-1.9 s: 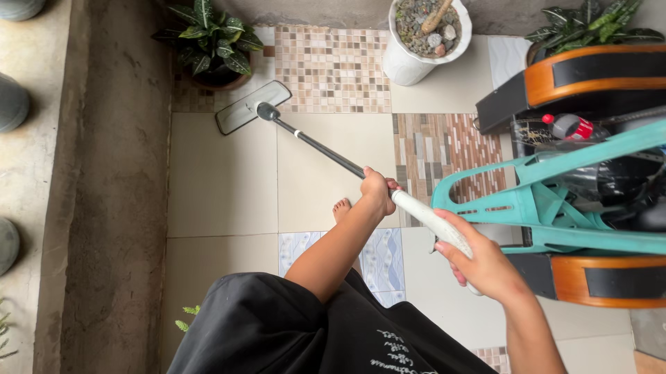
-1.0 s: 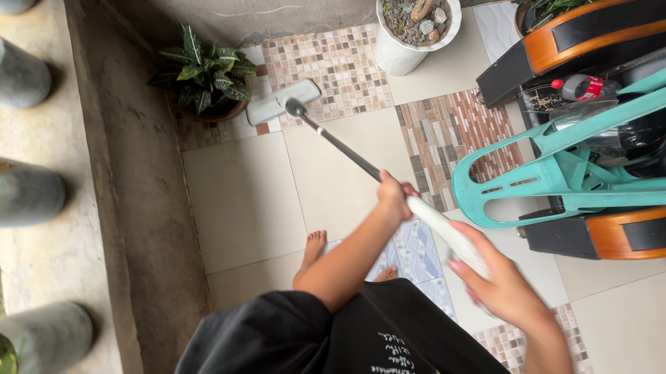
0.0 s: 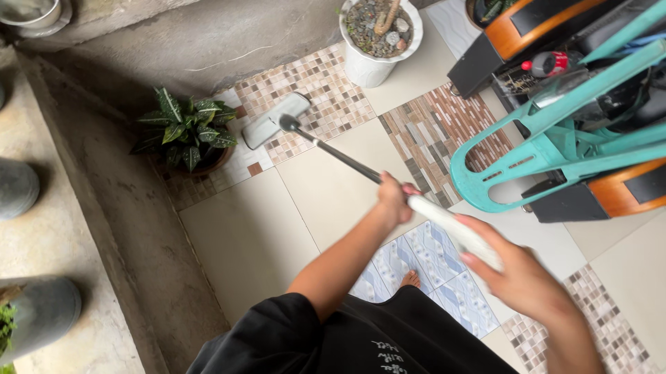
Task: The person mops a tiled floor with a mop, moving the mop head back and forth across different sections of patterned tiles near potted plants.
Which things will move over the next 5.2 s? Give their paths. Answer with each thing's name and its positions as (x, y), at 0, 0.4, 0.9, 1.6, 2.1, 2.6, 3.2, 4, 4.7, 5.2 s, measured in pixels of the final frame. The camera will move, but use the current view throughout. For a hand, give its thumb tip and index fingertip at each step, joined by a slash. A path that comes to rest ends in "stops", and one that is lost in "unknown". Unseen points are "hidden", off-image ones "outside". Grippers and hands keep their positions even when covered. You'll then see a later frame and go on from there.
flat spray mop with white handle: (365, 170) (359, 173) (373, 164) (385, 164) (422, 182) (439, 191) (453, 174) (457, 116) (443, 108) (409, 131)
left hand: (381, 175)/(404, 182) (369, 179)/(389, 188) (379, 168)/(400, 182) (396, 171)/(407, 181) (441, 195)/(432, 204) (457, 212)/(458, 221) (462, 198)/(461, 210) (444, 143)/(450, 153) (433, 142)/(426, 141) (409, 161)/(400, 156)
right hand: (460, 257)/(460, 222) (431, 257)/(433, 221) (437, 252)/(442, 220) (441, 249)/(453, 220) (500, 292)/(519, 266) (511, 325)/(526, 300) (485, 289)/(511, 259) (470, 189)/(492, 161) (433, 171)/(464, 151) (375, 189)/(409, 183)

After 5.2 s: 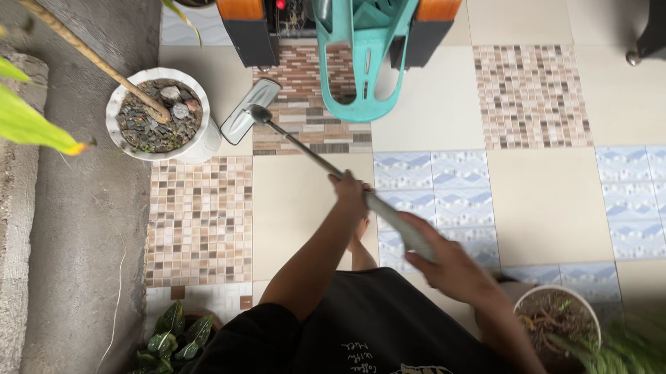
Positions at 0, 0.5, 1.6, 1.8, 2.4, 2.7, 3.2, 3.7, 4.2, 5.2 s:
flat spray mop with white handle: (329, 167) (352, 204) (361, 203) (352, 190) (386, 175) (397, 175) (407, 170) (406, 144) (399, 131) (436, 113)
left hand: (347, 171)/(334, 173) (381, 212)/(351, 207) (386, 200)/(361, 200) (371, 186)/(353, 190) (399, 164)/(377, 172) (395, 165)/(376, 174) (407, 159)/(386, 170) (410, 129)/(391, 146) (392, 119)/(377, 138) (420, 83)/(415, 105)
right hand: (402, 257)/(402, 214) (433, 310)/(443, 271) (446, 306)/(445, 259) (431, 279)/(426, 237) (509, 231)/(485, 191) (516, 232)/(489, 194) (562, 207)/(514, 170) (587, 149)/(523, 120) (565, 118)/(503, 99) outside/(519, 10)

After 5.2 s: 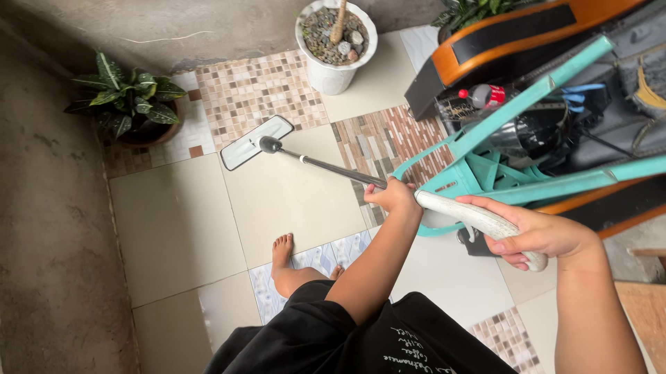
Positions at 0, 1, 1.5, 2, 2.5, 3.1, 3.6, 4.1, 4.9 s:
flat spray mop with white handle: (356, 176) (316, 174) (277, 144) (251, 137) (253, 135) (275, 126) (287, 128) (259, 154) (280, 168)
left hand: (393, 179)/(375, 185) (336, 168)/(338, 173) (303, 139)/(307, 142) (264, 138)/(268, 139) (261, 142)/(269, 138) (286, 122)/(294, 120) (292, 128)/(301, 121) (264, 158)/(274, 152) (283, 163)/(296, 159)
right hand: (495, 250)/(456, 201) (445, 203)/(397, 172) (411, 136)/(353, 120) (343, 135)/(319, 112) (339, 121)/(319, 105) (378, 92)/(351, 81) (395, 82)/(357, 71) (362, 120)/(328, 110) (394, 115)/(350, 110)

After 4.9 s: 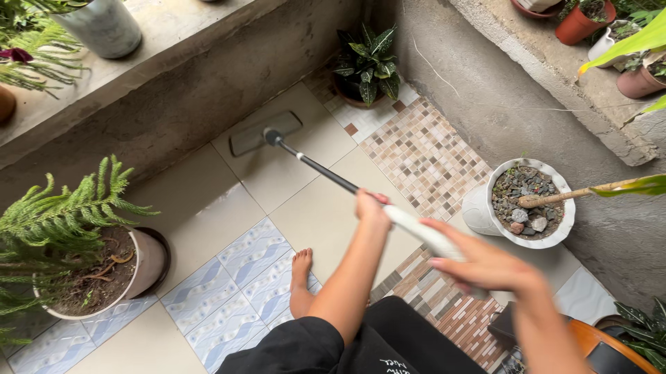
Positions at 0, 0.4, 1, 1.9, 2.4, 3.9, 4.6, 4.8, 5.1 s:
flat spray mop with white handle: (346, 184) (334, 187) (338, 196) (314, 184) (318, 207) (353, 263) (373, 280) (368, 281) (346, 265)
left hand: (362, 189)/(370, 198) (349, 189)/(360, 197) (355, 193)/(367, 200) (338, 187)/(344, 190) (345, 212)/(331, 213) (388, 260)/(365, 261) (404, 276)/(384, 281) (399, 277)/(378, 280) (367, 259)/(358, 254)
right hand: (431, 264)/(420, 220) (410, 267)/(399, 224) (420, 279)/(409, 231) (395, 280)/(400, 235) (417, 321)/(409, 271) outside/(457, 355) outside outside outside/(410, 371)

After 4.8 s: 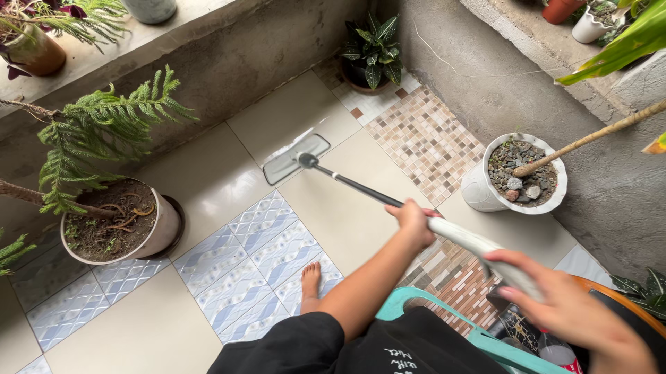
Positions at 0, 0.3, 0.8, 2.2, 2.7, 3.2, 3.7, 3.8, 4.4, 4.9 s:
flat spray mop with white handle: (382, 198) (361, 189) (406, 209) (387, 142) (392, 144) (372, 195) (347, 194) (342, 204) (339, 221) (322, 242)
left hand: (409, 203)/(388, 212) (378, 195)/(368, 195) (437, 225)/(407, 223) (404, 176)/(381, 164) (408, 182)/(391, 172) (385, 236)/(371, 220) (356, 229)/(350, 212) (352, 238)/(349, 219) (346, 260)/(346, 237) (323, 296)/(332, 263)
right hand: (504, 294)/(494, 262) (429, 288)/(419, 262) (508, 326)/(509, 291) (387, 239)/(407, 223) (363, 227)/(389, 207) (322, 321)/(350, 307) (264, 258)/(288, 252) (257, 271)/(284, 267) (235, 282)/(265, 282) (196, 321)/(228, 334)

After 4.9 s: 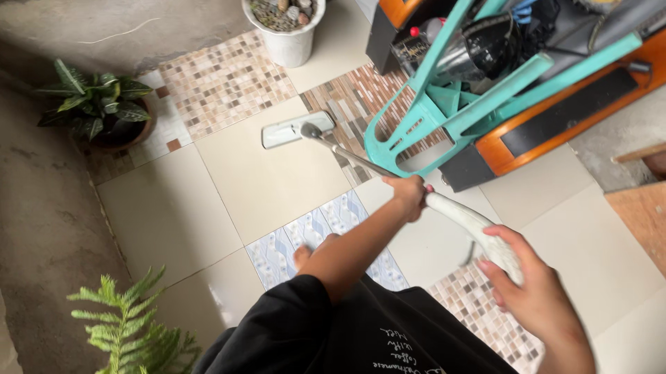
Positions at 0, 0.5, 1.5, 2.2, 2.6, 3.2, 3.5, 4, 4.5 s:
flat spray mop with white handle: (380, 170) (340, 166) (339, 164) (334, 138) (335, 116) (340, 96) (333, 95) (291, 93) (298, 113)
left hand: (419, 185)/(383, 180) (371, 184)/(345, 176) (372, 194)/(348, 181) (358, 171)/(345, 155) (359, 153)/(345, 143) (354, 136)/(341, 128) (346, 138)/(335, 123) (302, 139)/(307, 125) (314, 158)/(314, 144)
right hand: (477, 264)/(486, 236) (380, 277)/(389, 250) (340, 265)/(356, 250) (300, 221)/(319, 205) (296, 193)/(318, 177) (289, 152)/(313, 146) (279, 136)/(298, 131) (207, 132)/(230, 128) (225, 154)/(245, 152)

